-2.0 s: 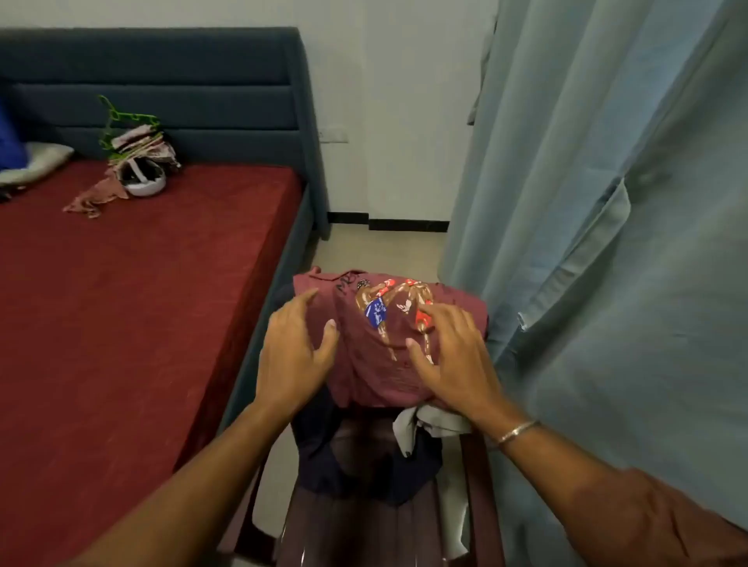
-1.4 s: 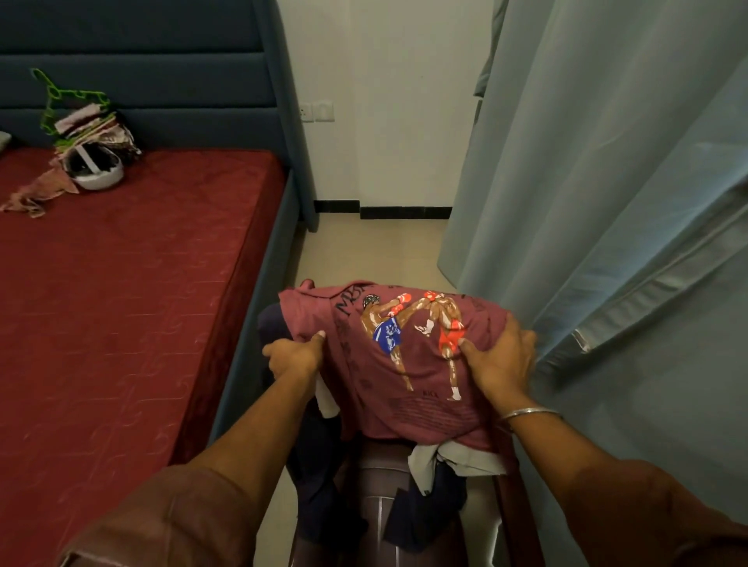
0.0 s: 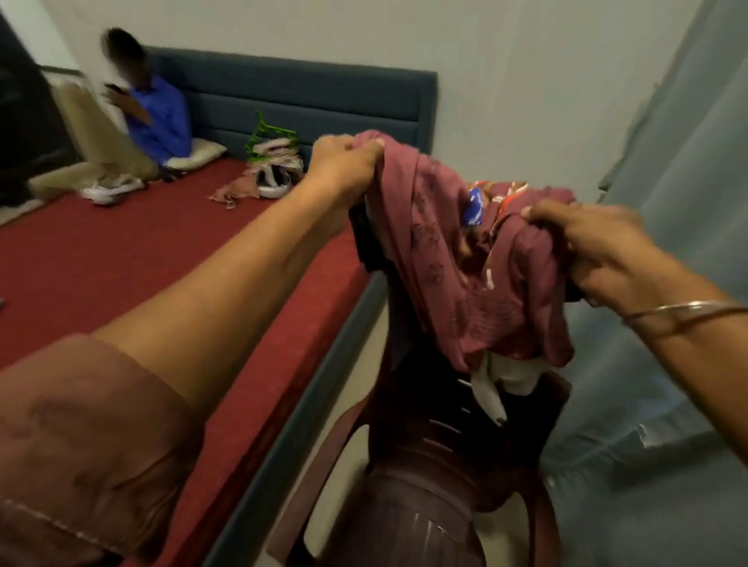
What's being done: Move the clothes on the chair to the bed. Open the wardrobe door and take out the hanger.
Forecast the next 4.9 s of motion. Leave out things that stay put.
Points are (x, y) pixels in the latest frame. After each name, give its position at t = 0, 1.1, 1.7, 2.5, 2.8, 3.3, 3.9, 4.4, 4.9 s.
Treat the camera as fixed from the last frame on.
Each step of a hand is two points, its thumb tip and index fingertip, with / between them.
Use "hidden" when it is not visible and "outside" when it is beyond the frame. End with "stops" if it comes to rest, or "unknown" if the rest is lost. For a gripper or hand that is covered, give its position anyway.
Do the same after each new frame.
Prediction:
pile of maroon, grey and black clothes: (473, 263) (122, 457) (122, 457) hidden hidden hidden hidden hidden hidden
left hand: (391, 145)/(377, 167) outside unknown
right hand: (517, 211)/(527, 213) outside/(6, 346) outside unknown

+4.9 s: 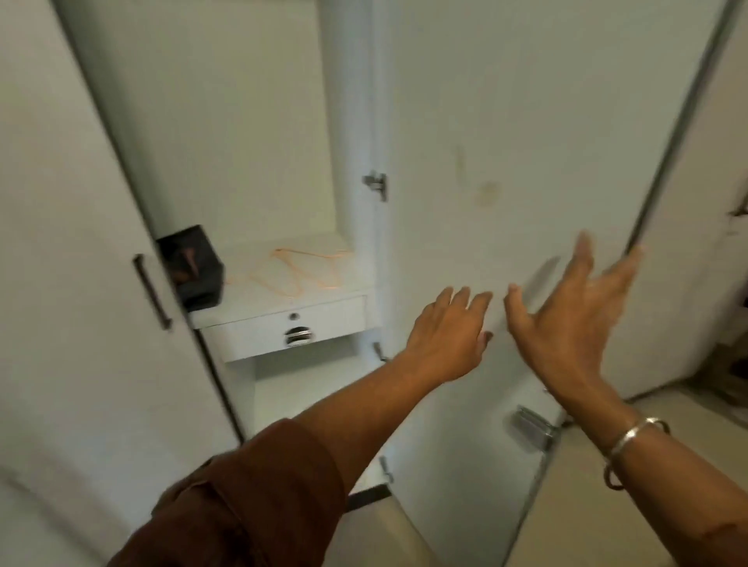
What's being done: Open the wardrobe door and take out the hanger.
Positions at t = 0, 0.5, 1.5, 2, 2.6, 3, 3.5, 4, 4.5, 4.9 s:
plain pale wardrobe door: (88, 304) outside outside outside outside outside outside hidden hidden hidden
peach plastic hanger: (313, 267) (313, 267) (313, 267) (313, 267) (313, 267) (313, 267) (313, 267) (313, 267) (307, 264) (303, 308)
peach plastic hanger: (278, 276) (278, 276) (278, 276) (278, 276) (278, 276) (278, 276) (278, 276) (278, 276) (300, 283) (314, 324)
left hand: (488, 332)/(484, 289) (162, 275)/(164, 246) (100, 289)/(84, 270) outside outside outside (120, 336)/(123, 308) (293, 274)/(266, 284) (285, 282)/(282, 289) (296, 346)/(299, 349)
right hand: (517, 285)/(597, 239) (198, 289)/(205, 261) (90, 318)/(90, 304) outside outside outside (137, 352)/(159, 316) (328, 271)/(345, 268) (325, 273)/(329, 274) (336, 328)/(329, 326)

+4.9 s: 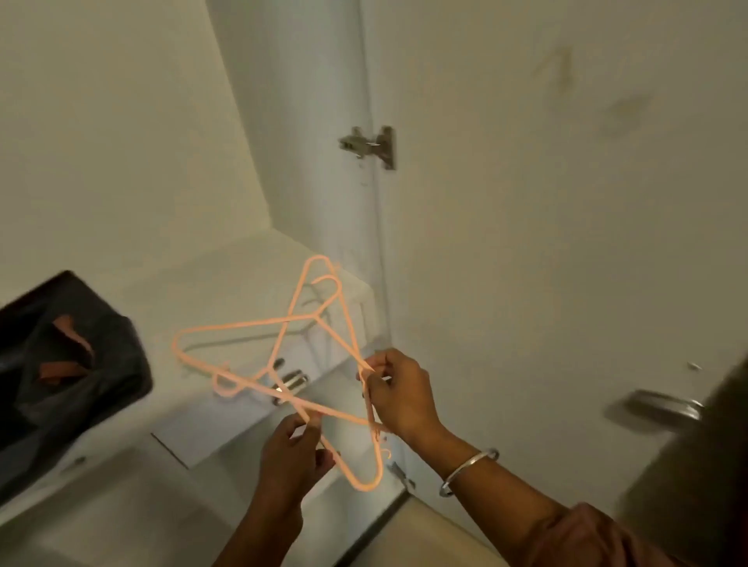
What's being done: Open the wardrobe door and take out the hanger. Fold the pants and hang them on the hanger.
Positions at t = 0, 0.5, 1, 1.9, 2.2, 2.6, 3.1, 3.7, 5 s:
peach plastic hanger: (298, 357) outside outside hidden hidden hidden hidden hidden hidden
peach plastic hanger: (321, 374) outside outside hidden hidden hidden hidden hidden hidden
left hand: (319, 422)/(323, 424) outside outside unknown
right hand: (370, 373)/(362, 375) outside unknown

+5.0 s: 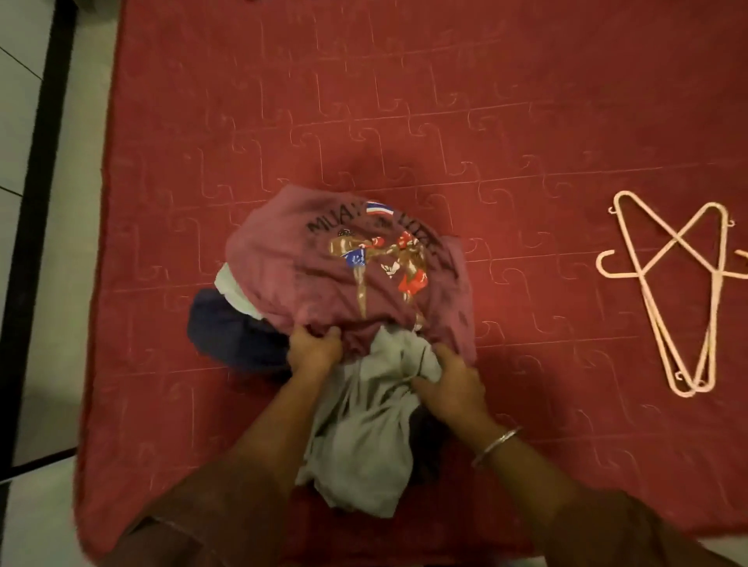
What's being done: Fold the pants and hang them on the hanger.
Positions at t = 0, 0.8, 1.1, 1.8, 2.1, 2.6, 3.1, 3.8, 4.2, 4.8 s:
pile of maroon, grey and black clothes: (356, 321) (455, 178) stops
navy sweatpants: (234, 337) (400, 325) (471, 314) (490, 269) (460, 256) (448, 162) hidden hidden hidden hidden
left hand: (339, 326)/(313, 321) (370, 388)/(362, 369) (416, 508)/(410, 500) (470, 269)/(472, 250) (478, 279)/(434, 217) outside unknown
right hand: (408, 375)/(423, 346) (408, 359)/(421, 356) (436, 312)/(475, 313) (508, 261)/(547, 243) (475, 247)/(488, 237) outside unknown

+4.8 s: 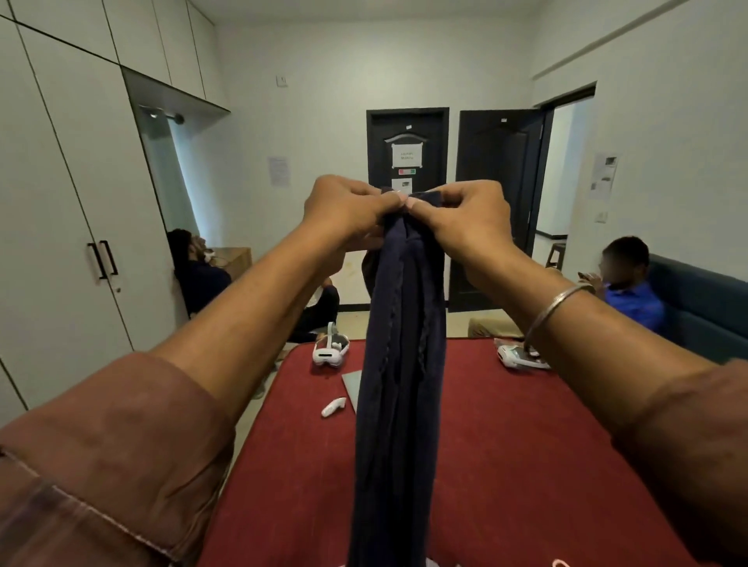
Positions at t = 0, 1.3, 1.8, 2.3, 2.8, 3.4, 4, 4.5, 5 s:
navy sweatpants: (400, 374) (416, 377) (434, 437) (409, 490) (451, 565) (508, 517) outside outside outside
left hand: (405, 196)/(396, 208) (398, 167)/(377, 175) (388, 385)/(393, 382) (401, 445)/(407, 424) (407, 492)/(388, 485) (476, 437)/(466, 430) outside outside outside
right hand: (406, 194)/(414, 201) (457, 258)/(449, 243) (485, 332)/(473, 309) (483, 446)/(487, 411) (496, 485)/(512, 477) (565, 442)/(562, 428) outside outside outside

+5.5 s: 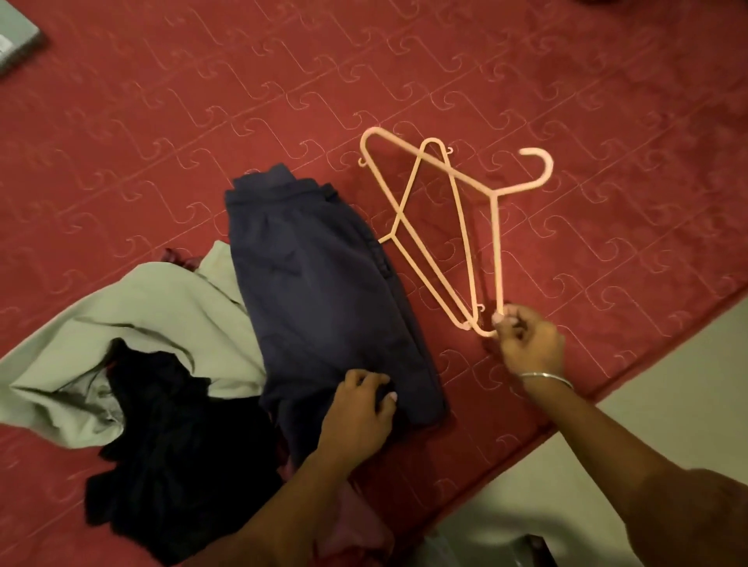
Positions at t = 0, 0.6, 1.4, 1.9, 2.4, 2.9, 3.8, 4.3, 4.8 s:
navy sweatpants: (327, 310) (327, 310) (335, 311) (338, 312) (335, 317) (333, 326) (335, 322) (326, 295) (324, 304)
peach plastic hanger: (456, 222) (330, 266) (358, 146) (327, 151) (301, 198) (287, 243) (296, 263) (305, 329) (320, 430)
left hand: (393, 391)/(386, 375) (344, 292)/(346, 295) (296, 222)/(277, 195) (291, 235)/(291, 221) (296, 209)/(292, 182) (219, 243)/(230, 247) (254, 260)/(268, 266) unknown
right hand: (496, 320)/(494, 319) (437, 313)/(430, 294) (409, 216)/(400, 206) (396, 202)/(386, 193) (388, 202)/(370, 197) (381, 222)/(360, 217) (298, 226)/(301, 211) (281, 177)/(289, 163) (304, 271)/(289, 241)

